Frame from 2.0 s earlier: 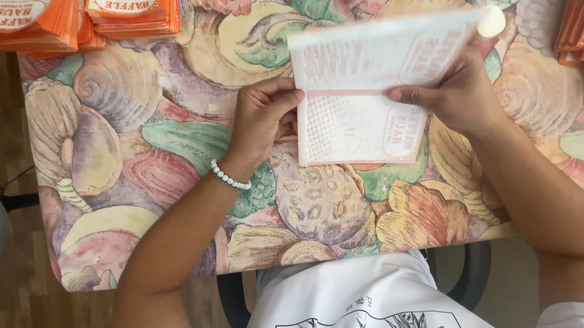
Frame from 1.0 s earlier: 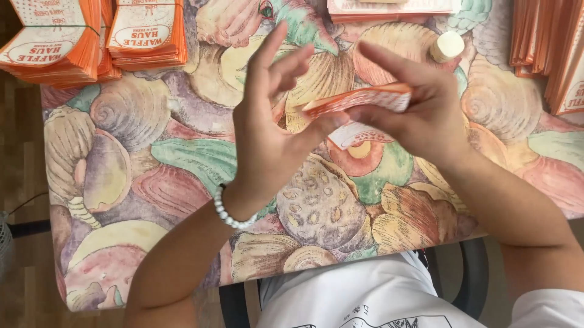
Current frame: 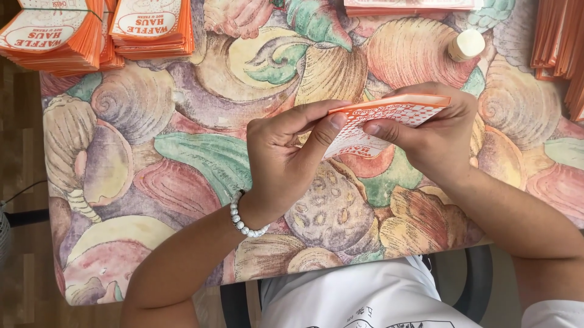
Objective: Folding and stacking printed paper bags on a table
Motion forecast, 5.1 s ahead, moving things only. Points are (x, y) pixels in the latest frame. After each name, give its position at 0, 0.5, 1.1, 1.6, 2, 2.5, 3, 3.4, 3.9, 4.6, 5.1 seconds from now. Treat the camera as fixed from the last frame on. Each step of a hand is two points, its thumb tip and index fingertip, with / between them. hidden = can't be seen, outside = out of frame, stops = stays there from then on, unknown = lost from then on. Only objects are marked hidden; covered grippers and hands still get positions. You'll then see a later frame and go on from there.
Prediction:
orange and white printed paper bag: (379, 118) (354, 114) (337, 115) (346, 105) (340, 131) (331, 125) (348, 126) (355, 136) (355, 144) (362, 154) (355, 129)
left hand: (339, 118)/(343, 103) (323, 103)/(331, 93) (293, 88)/(293, 78) (307, 96)/(307, 83) (308, 97)/(301, 89) (310, 104)/(308, 99) (308, 109)/(298, 99) (313, 113)/(304, 105) (310, 122)/(301, 109) (316, 102)/(313, 94) (308, 91)/(305, 90)
right hand: (366, 127)/(388, 107) (382, 125)/(399, 107) (405, 126)/(413, 69) (407, 112)/(417, 106) (399, 109)/(415, 93) (372, 154)/(382, 122) (421, 115)/(431, 109) (436, 126)/(442, 121) (437, 136)/(447, 131) (437, 104)/(441, 101) (376, 63)/(390, 41)

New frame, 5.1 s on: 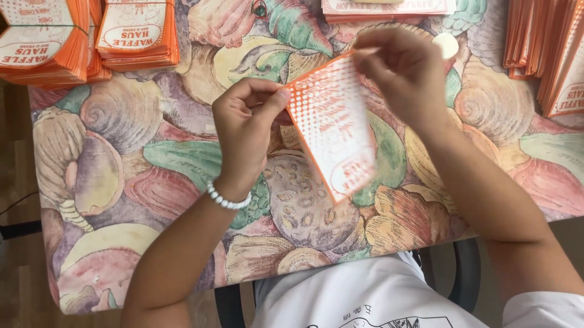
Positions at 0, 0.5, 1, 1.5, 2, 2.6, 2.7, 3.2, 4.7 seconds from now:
orange and white printed paper bag: (333, 128) (316, 93) (336, 124) (335, 125) (335, 128) (330, 129) (324, 132) (332, 125) (340, 113)
left hand: (286, 93)/(283, 92) (274, 100)/(269, 102) (308, 157)/(310, 128) (310, 162)/(310, 122) (314, 164)/(310, 122) (315, 167)/(310, 124) (315, 168)/(310, 124) (309, 167)/(318, 133) (310, 132)/(304, 133)
right hand: (350, 64)/(362, 43) (288, 124)/(300, 126) (325, 163)/(327, 163) (360, 154)/(344, 157) (362, 153)/(349, 151) (342, 131)/(330, 122) (323, 127)/(309, 111) (378, 94)/(367, 94) (397, 93)/(381, 62)

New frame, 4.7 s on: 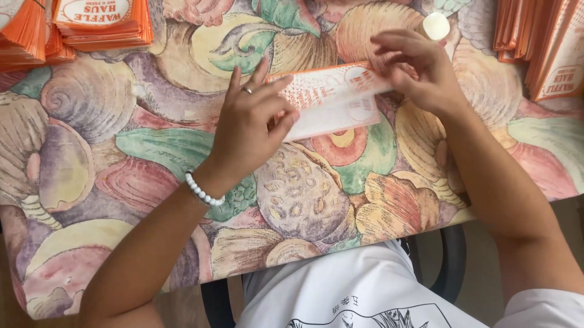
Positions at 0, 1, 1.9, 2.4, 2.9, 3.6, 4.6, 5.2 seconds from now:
orange and white printed paper bag: (330, 96) (318, 82) (355, 61) stops
orange and white printed paper bag: hidden (449, 34) (355, 100) (353, 99) (358, 95) (342, 120) hidden hidden
orange and white printed paper bag: hidden hidden hidden hidden (426, 58) (343, 81) (362, 87) (336, 112)
left hand: (299, 115)/(292, 117) (268, 82)/(277, 77) (356, 132)/(341, 67) (353, 136)/(339, 80) (335, 99)/(340, 64) (333, 119)/(332, 90) (300, 75)/(300, 82) (280, 94)/(303, 102)
right hand: (390, 74)/(373, 41) (520, 12)/(526, 9) (461, 52)/(439, 31) (522, 56)/(553, 61) (446, 72)/(457, 71) (361, 90)/(358, 73) (404, 74)/(409, 55) (544, 50)/(530, 51)

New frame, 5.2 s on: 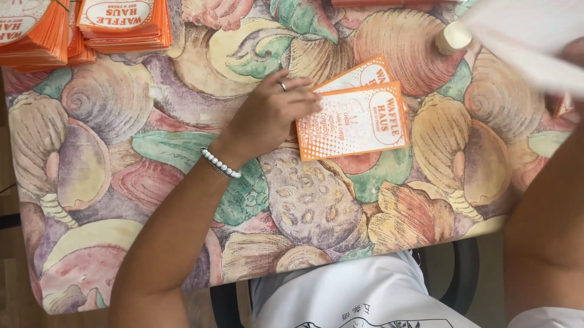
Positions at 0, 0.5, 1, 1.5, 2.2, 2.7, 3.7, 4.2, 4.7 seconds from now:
orange and white printed paper bag: (529, 41) (439, 83) (412, 86) (354, 123) (359, 125) stops
orange and white printed paper bag: hidden hidden hidden hidden hidden hidden (382, 99) (388, 97) (367, 113)
left hand: (296, 102)/(319, 110) (326, 103)/(329, 96) (328, 97)/(323, 73) (304, 110)/(315, 117) (349, 147)/(359, 104) (345, 117)/(347, 89) (325, 84)/(330, 91) (323, 82)/(311, 94) (306, 103)/(333, 105)
right hand: (565, 62)/(550, 62) (471, 99)/(461, 58) (459, 110)/(445, 82) (528, 84)/(516, 44) (520, 57)/(571, 37) (548, 62)/(559, 73) (420, 95)/(436, 72) (435, 93)/(437, 72) unknown

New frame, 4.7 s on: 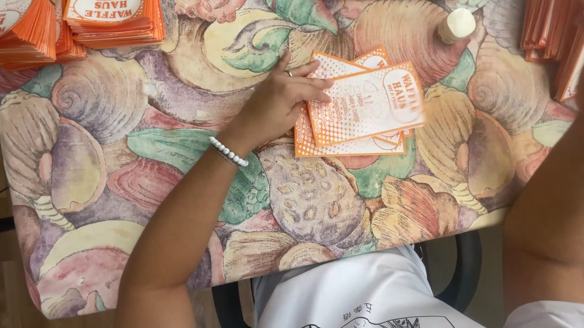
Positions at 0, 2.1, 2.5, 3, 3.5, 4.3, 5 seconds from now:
orange and white printed paper bag: hidden (367, 126) (380, 143) hidden hidden hidden hidden
orange and white printed paper bag: hidden hidden (384, 107) (392, 86) (388, 88) (365, 100) hidden
orange and white printed paper bag: hidden hidden hidden hidden hidden (311, 29) (303, 41)
left hand: (302, 96)/(331, 97) (342, 95)/(348, 78) (365, 115)/(369, 90) (327, 62)/(327, 61) (332, 73)/(333, 70) (234, 4)/(239, 16) (272, 20)/(262, 37)

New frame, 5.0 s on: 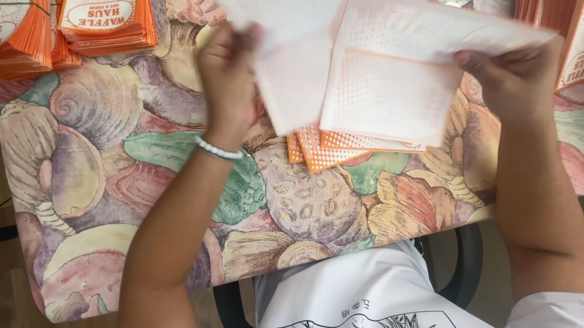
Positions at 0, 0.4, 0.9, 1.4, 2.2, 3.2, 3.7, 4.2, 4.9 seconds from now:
orange and white printed paper bag: (401, 68) (372, 105) hidden hidden hidden hidden hidden hidden hidden
orange and white printed paper bag: (287, 50) (317, 35) (366, 115) (370, 112) hidden hidden hidden hidden hidden
orange and white printed paper bag: hidden hidden hidden (494, 37) (401, 53) (368, 117) hidden hidden hidden
orange and white printed paper bag: hidden hidden hidden hidden hidden (436, 13) (328, 113) (358, 114) (409, 115)
orange and white printed paper bag: hidden hidden hidden hidden hidden hidden (419, 103) (556, 19) (353, 119)
left hand: (258, 30)/(250, 47) (260, 26)/(257, 10) (314, 101)/(332, 110) (324, 61)/(331, 43) (353, 41)/(353, 33) (298, 74)/(324, 54) (309, 77)/(304, 79) (300, 99)/(329, 101) (344, 130)/(355, 88)
right hand: (453, 61)/(467, 42) (470, 84)/(426, 72) (561, 38)/outside (550, 63)/outside (447, 47)/(478, 4) (482, 56)/(478, 49) (477, 79)/(465, 44) (577, 52)/(512, 27) (552, 26)/outside

